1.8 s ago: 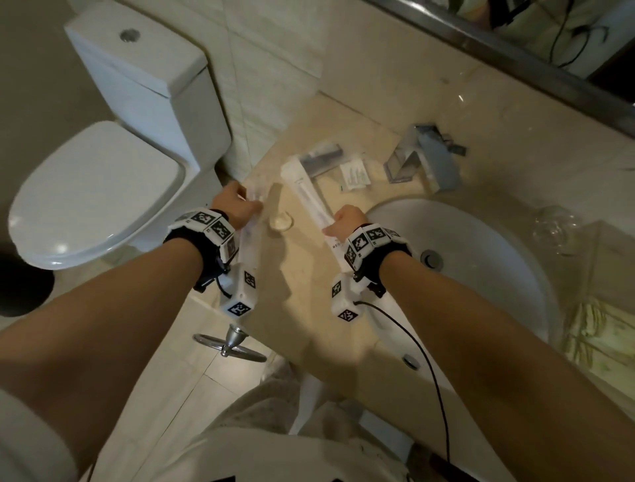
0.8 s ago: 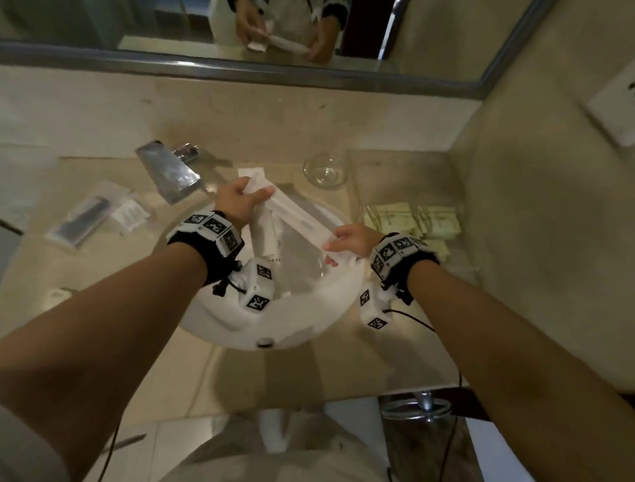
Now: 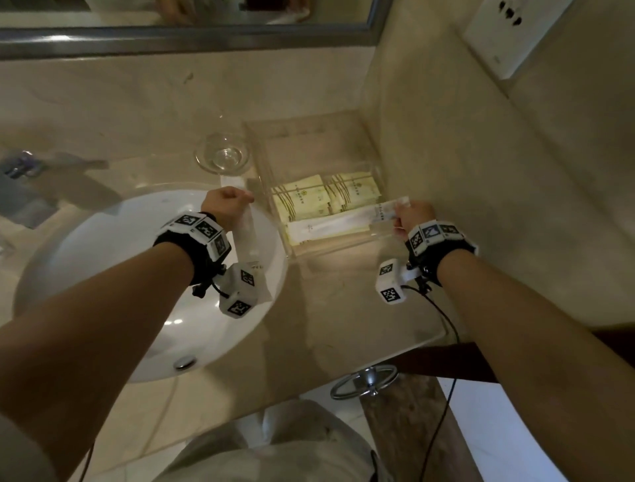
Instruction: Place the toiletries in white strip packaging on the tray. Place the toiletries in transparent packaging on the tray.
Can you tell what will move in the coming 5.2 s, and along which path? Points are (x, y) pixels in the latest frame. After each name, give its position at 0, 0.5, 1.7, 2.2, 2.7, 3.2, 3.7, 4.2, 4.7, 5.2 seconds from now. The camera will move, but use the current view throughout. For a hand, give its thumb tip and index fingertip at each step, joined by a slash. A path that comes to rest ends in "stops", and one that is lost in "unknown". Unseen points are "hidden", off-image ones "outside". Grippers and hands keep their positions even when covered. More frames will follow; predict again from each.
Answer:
long white strip packet: (345, 222) (337, 238) (335, 241) (335, 241) hidden hidden hidden hidden hidden hidden
long white strip packet: (247, 237) (270, 242) (310, 208) (342, 227) (338, 236) (331, 241) stops
left hand: (253, 194)/(255, 201) (265, 204)/(274, 203) (261, 186)/(256, 180) (288, 236)/(286, 230) (297, 236)/(286, 238) (162, 212)/(164, 234) outside outside outside outside
right hand: (395, 205)/(390, 213) (383, 222)/(390, 229) (336, 225)/(337, 227) (382, 215)/(391, 213) (381, 218)/(394, 210) (241, 207)/(245, 213) (4, 271)/(5, 284) outside/(18, 234) outside/(12, 250) outside

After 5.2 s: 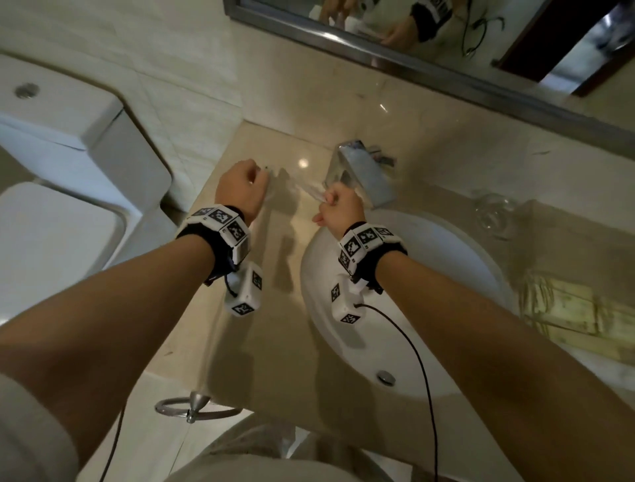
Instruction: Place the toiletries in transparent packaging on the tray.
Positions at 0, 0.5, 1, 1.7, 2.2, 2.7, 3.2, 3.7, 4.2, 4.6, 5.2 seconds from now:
clear packet with dark razor: (272, 184) (369, 259) (475, 314) (516, 329) (521, 335) (589, 322) (613, 321) (622, 320) outside outside outside
small clear packet with red stripe: (310, 188) (406, 190) (522, 267) (572, 332) (558, 328) (567, 332) (576, 336) stops
left hand: (263, 170)/(263, 187) (353, 203)/(351, 208) (478, 259)/(488, 262) (524, 278)/(517, 283) (524, 278)/(512, 281) (556, 260)/(553, 254) (582, 287)/(571, 287) (586, 290)/(594, 272) (600, 308)/(595, 259) (608, 290)/(580, 271) (572, 314)/(574, 302)
right hand: (327, 206)/(329, 203) (422, 191)/(447, 213) (550, 274)/(550, 250) (607, 335)/(613, 318) (597, 326)/(604, 324) (574, 339)/(558, 324) (618, 331)/(607, 312) (625, 313)/(617, 307) (601, 342)/(582, 329) (621, 321)/(610, 318) (628, 321)/(634, 322)

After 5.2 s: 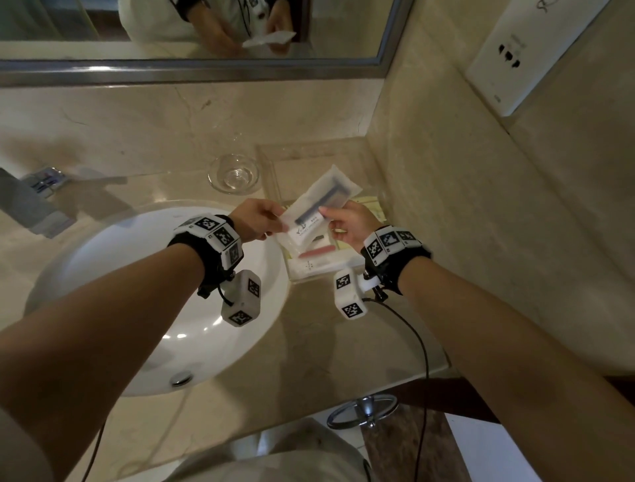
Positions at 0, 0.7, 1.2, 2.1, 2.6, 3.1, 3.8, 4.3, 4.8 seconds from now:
clear packet with dark razor: (317, 207) (373, 224) (364, 228) stops
left hand: (285, 230)/(286, 218) (309, 223)/(308, 218) (305, 231)/(304, 228) (286, 214)/(291, 215) (291, 220)/(291, 217) (291, 219)/(292, 217) (328, 210)/(329, 210) (340, 221)/(339, 215) (339, 219)/(341, 215)
right hand: (319, 213)/(320, 212) (372, 228)/(375, 234) (377, 231)/(381, 234) (339, 215)/(336, 209) (332, 226)/(321, 231) (340, 229)/(330, 222) (371, 217)/(359, 207) (363, 223)/(361, 229) (362, 220)/(360, 208)

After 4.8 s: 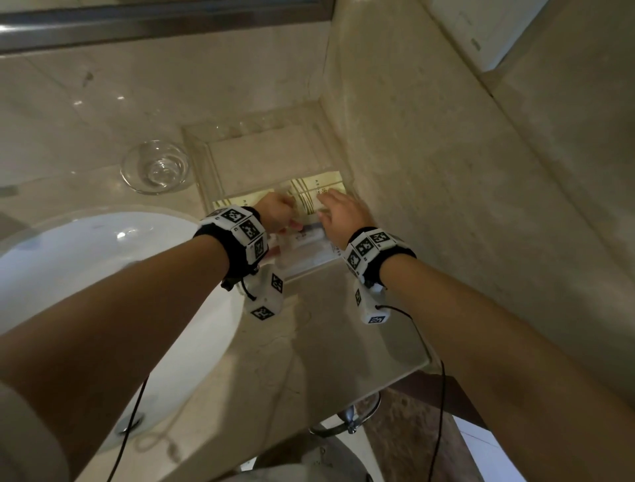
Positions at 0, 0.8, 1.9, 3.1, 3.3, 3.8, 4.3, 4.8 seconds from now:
clear packet with dark razor: (312, 236) (312, 236) (312, 236) (312, 236) (312, 236) (312, 236) (312, 236) (323, 254)
left hand: (294, 212)/(298, 204) (205, 220)/(229, 217) (228, 228)/(240, 230) (221, 232)/(227, 235) (231, 234)/(235, 236) (226, 236)/(233, 237) (226, 231)/(233, 231) (247, 230)/(257, 225)
right hand: (321, 209)/(319, 194) (291, 212)/(283, 207) (338, 215)/(336, 211) (315, 261)/(335, 212) (315, 261)/(334, 211) (282, 256)/(283, 251) (256, 271)/(257, 268) (294, 244)/(291, 227)

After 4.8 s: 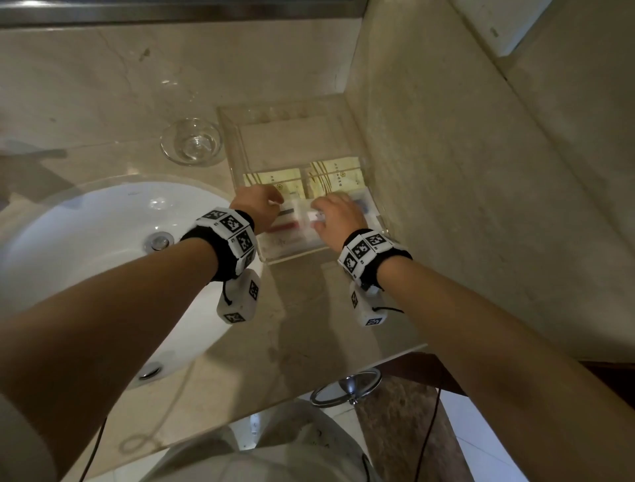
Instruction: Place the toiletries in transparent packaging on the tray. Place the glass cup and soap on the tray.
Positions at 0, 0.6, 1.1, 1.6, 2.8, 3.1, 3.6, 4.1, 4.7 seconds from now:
clear packet with dark razor: (347, 209) (331, 212) (315, 150) stops
clear plastic tray: (313, 210) (313, 210) (313, 210) (313, 210) (307, 188) (300, 172) (292, 147) stops
left hand: (272, 202)/(280, 199) (294, 228)/(292, 201) (293, 227)/(280, 217) (282, 248)/(284, 245) (271, 240)/(275, 192) (263, 221)/(261, 176) (256, 193)/(252, 154) (225, 179)/(201, 148) (63, 243)/(53, 236)
right hand: (313, 219)/(312, 205) (342, 223)/(336, 202) (332, 233)/(338, 226) (347, 227)/(348, 233) (340, 218)/(338, 192) (333, 202)/(325, 160) (326, 177)/(319, 141) (266, 174)/(262, 146) (181, 164)/(187, 177)

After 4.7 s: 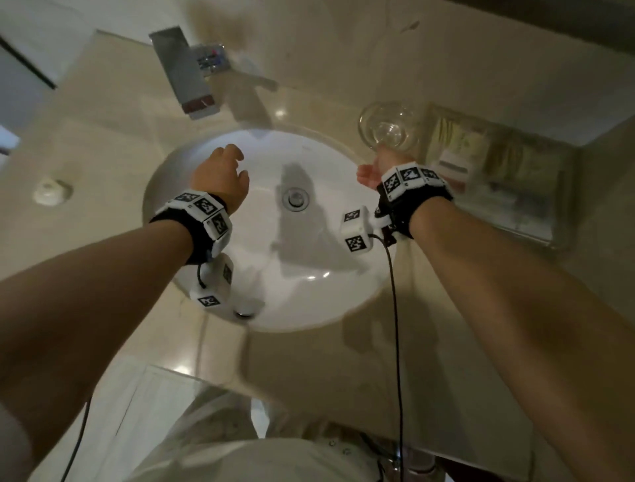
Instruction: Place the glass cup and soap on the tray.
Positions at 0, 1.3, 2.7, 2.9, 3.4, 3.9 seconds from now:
shallow clear glass cup: (388, 126) (174, 168) (189, 160) (249, 161) (478, 166) (526, 160)
small round white soap: (51, 192) hidden (167, 164) (225, 164) (484, 175) (536, 167)
left hand: (244, 169)/(238, 158) (48, 196)/(45, 173) (185, 175)/(188, 149) (236, 155)/(235, 143) (421, 149)/(415, 147) (437, 165)/(430, 164)
right hand: (370, 146)/(366, 160) (199, 191)/(190, 194) (207, 186)/(198, 195) (258, 189)/(253, 196) (466, 205)/(465, 205) (517, 187)/(510, 188)

